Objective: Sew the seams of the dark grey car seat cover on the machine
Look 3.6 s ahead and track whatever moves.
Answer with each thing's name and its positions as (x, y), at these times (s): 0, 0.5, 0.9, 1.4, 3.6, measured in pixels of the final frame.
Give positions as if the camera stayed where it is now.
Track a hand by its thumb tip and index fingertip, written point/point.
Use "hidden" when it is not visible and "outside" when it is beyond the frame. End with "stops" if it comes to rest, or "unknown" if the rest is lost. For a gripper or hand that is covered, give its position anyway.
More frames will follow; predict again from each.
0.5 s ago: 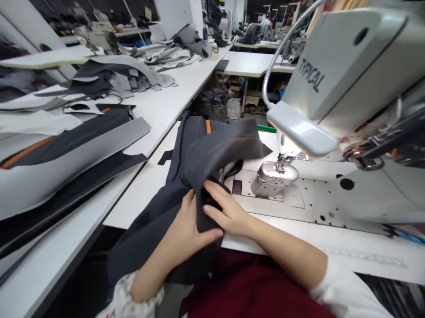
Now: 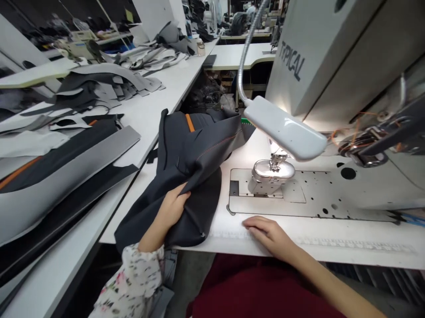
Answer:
dark grey car seat cover with orange stitching: (187, 172) (213, 193) (209, 194) (201, 189) (199, 180)
left hand: (188, 191)/(196, 188) (192, 232)/(204, 231) (242, 277)/(224, 219) (187, 230)/(201, 214) (204, 223)/(194, 201)
right hand: (250, 228)/(241, 226) (250, 226)/(245, 202) (238, 236)/(234, 240) (200, 259)/(190, 252) (201, 224)/(194, 213)

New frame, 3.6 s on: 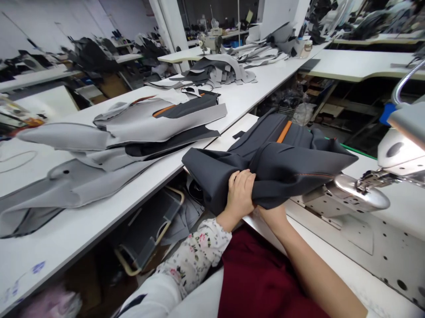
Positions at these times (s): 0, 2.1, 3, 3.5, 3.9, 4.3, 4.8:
dark grey car seat cover with orange stitching: (269, 163) (286, 169) (279, 179) (292, 171) (291, 171) (282, 173) (286, 169)
left hand: (256, 197)/(256, 177) (281, 210)/(273, 200) (274, 209)/(271, 203) unknown
right hand: (255, 196)/(251, 185) (284, 215)/(283, 203) (276, 225)/(278, 226) (298, 221)/(287, 224) (292, 221)/(293, 217) (285, 217)/(296, 238) (294, 208)/(298, 226)

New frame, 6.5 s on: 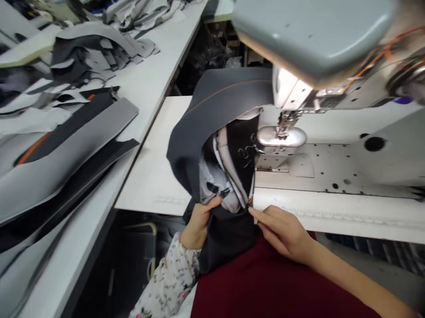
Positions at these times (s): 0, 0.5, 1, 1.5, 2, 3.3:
blue-handled thread snips: (420, 192) outside (364, 219) (263, 255) (268, 244) (227, 215)
right hand: (266, 223)/(253, 210) outside/(419, 195) unknown

